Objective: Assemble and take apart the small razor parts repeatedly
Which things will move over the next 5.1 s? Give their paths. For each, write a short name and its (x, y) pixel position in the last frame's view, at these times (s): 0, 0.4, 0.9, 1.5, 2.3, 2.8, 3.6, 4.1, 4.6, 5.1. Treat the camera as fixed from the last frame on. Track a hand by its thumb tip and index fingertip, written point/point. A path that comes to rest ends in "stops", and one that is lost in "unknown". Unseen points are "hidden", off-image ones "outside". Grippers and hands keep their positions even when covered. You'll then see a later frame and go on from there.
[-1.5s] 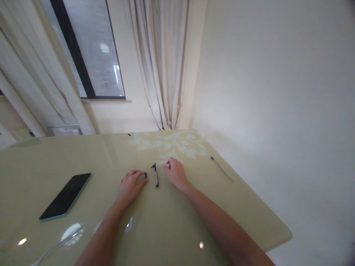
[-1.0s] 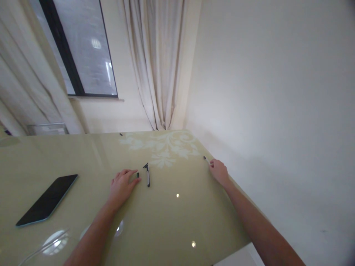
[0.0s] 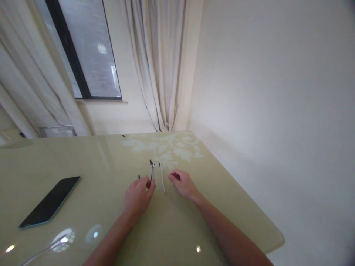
black and silver razor handle: (152, 174) (172, 186) (168, 192) (185, 173) (203, 165) (180, 181) (176, 184) (174, 192) (171, 182) (170, 184)
green and black razor cartridge: (139, 177) (139, 177) (139, 177) (139, 177) (139, 177) (139, 177) (165, 184) (167, 187) (161, 182) (160, 184)
green and black razor cartridge: (151, 162) (165, 172) (156, 183) (182, 163) (191, 169) (197, 172) stops
left hand: (154, 181)/(150, 190) (162, 183)/(161, 191) (160, 186)/(162, 177) (165, 184)/(164, 173) (177, 174)/(177, 175) (139, 180)/(137, 175) (162, 185)/(161, 176) (166, 188)/(168, 191) (162, 189)/(161, 178) (163, 190)/(161, 179)
right hand: (167, 175)/(168, 178) (166, 176)/(162, 184) (164, 181)/(161, 195) (186, 159)/(180, 173) (208, 150)/(200, 161) (179, 165)/(173, 180) (163, 186)/(164, 189) (168, 193)/(165, 187) (168, 184)/(167, 187) (167, 185)/(166, 189)

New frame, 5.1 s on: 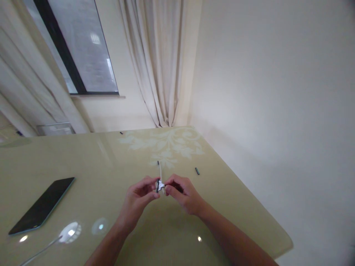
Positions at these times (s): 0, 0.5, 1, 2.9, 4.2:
black and silver razor handle: (168, 186) (167, 187) (197, 159) (207, 171) (207, 171)
white toothbrush with dark bristles: (161, 172) (161, 172) (161, 172) hidden (173, 177)
green and black razor cartridge: (157, 186) (157, 188) (189, 156) (201, 159) (201, 159)
green and black razor cartridge: (197, 171) (197, 171) (197, 171) (183, 176) (167, 185)
left hand: (160, 192)/(159, 180) (162, 193)/(160, 184) (156, 181)/(155, 185) (183, 179)/(180, 173) (169, 190)/(168, 179)
right hand: (165, 187)/(164, 191) (165, 189)/(163, 192) (191, 159)/(189, 162) unknown

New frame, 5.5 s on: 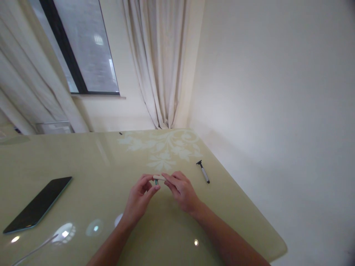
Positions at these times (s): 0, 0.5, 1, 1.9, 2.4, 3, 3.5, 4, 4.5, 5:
white toothbrush with dark bristles: (166, 180) (169, 179) (167, 185) (166, 185) (166, 183) (168, 180) (167, 186) (166, 183) (168, 183) (206, 158)
green and black razor cartridge: (156, 183) (158, 182) (158, 181) (155, 180) (155, 183) (157, 182) (156, 181) (156, 183) (155, 180) (192, 180)
left hand: (158, 184)/(158, 177) (159, 186)/(159, 179) (159, 186)/(160, 177) (158, 184)/(158, 177) (157, 185)/(158, 177) (159, 186)/(159, 180) (158, 184)/(159, 176) (158, 185)/(159, 178) (157, 184)/(157, 177) (192, 183)/(190, 175)
right hand: (166, 181)/(161, 172) (166, 179)/(160, 174) (165, 184)/(160, 188) (165, 184)/(160, 189) (165, 184)/(159, 187) (166, 182)/(161, 180) (166, 183)/(160, 192) (164, 184)/(159, 185) (168, 180)/(163, 183) (207, 158)/(204, 161)

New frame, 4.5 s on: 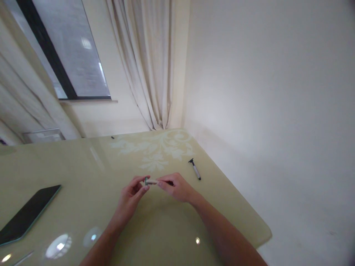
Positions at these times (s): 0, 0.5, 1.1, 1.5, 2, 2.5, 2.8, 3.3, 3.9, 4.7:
black and silver razor handle: (196, 170) (196, 170) (196, 170) (193, 164) (157, 178) (139, 181) (139, 181) (138, 181) (136, 181) (159, 199)
white toothbrush with dark bristles: (159, 183) (198, 156) (197, 158) (199, 162) (202, 168) (202, 168) (199, 163) (149, 171) (148, 176) (148, 176)
green and black razor cartridge: (191, 160) (191, 160) (191, 160) (189, 161) (152, 170) (135, 169) (135, 169) (135, 169) (134, 170) (147, 193)
green and black razor cartridge: (146, 181) (184, 178) (184, 171) (142, 180) (131, 181) (127, 182) stops
left hand: (148, 185)/(149, 178) (184, 181)/(183, 174) (184, 173)/(182, 169) (143, 183)/(144, 177) (130, 184)/(132, 178) (127, 185)/(129, 177) (135, 181)/(133, 186) (141, 188)/(134, 199) (137, 188)/(133, 199) (149, 199)/(152, 186)
right hand: (159, 180)/(155, 183) (199, 156)/(196, 160) (198, 159)/(197, 160) (192, 164)/(192, 165) (156, 176)/(157, 174) (156, 167)/(160, 167) (199, 163)/(200, 162) (152, 175)/(151, 173) (161, 177)/(161, 181) (155, 190)/(158, 209)

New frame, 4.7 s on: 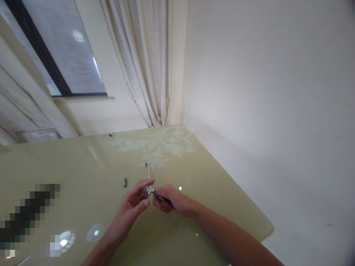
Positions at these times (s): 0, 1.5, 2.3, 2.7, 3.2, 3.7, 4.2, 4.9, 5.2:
black and silver razor handle: (160, 197) (198, 161) (168, 180) (169, 186) (166, 182) (165, 186) (164, 188) (196, 159) (198, 160)
green and black razor cartridge: (147, 192) hidden (190, 167) stops
green and black razor cartridge: (125, 183) (125, 183) (151, 187) (158, 187) (152, 183) (151, 186) (152, 187) (188, 156) (193, 157)
left hand: (150, 198)/(152, 184) (172, 173)/(173, 176) (153, 191)/(152, 180) (155, 188)/(155, 181) (153, 189)/(156, 179) (153, 192)/(154, 178) (155, 192)/(156, 179) (152, 187)/(145, 196) (151, 188)/(148, 196)
right hand: (156, 188)/(159, 207) (202, 151)/(193, 165) (157, 186)/(158, 189) (158, 190)/(157, 189) (162, 187)/(159, 183) (160, 187)/(157, 190) (160, 189)/(162, 198) (191, 156)/(194, 160) (193, 156)/(199, 162)

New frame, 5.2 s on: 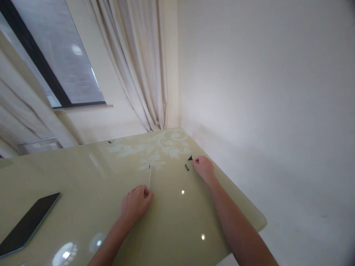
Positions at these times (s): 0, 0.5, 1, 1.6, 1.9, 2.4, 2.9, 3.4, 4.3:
white toothbrush with dark bristles: (149, 180) (195, 162) (200, 157) (193, 158) (178, 170) (164, 171) (163, 177) stops
green and black razor cartridge: (187, 167) (187, 167) (188, 164) (169, 187) (158, 193) (155, 191) (154, 189) (159, 190) (150, 180)
left hand: (150, 190)/(148, 199) (184, 168)/(184, 168) (187, 171)/(184, 164) (166, 187)/(166, 188) (157, 195)/(157, 195) (155, 192)/(155, 195) (156, 190)/(155, 191) (161, 195)/(161, 181) (153, 186)/(152, 177)
right hand: (189, 157)/(196, 163) (192, 148)/(191, 160) (199, 145)/(196, 157) (193, 149)/(190, 161) (176, 159)/(176, 172) (163, 172)/(165, 183) (156, 186)/(155, 188) (158, 184)/(159, 189) (162, 179)/(156, 173)

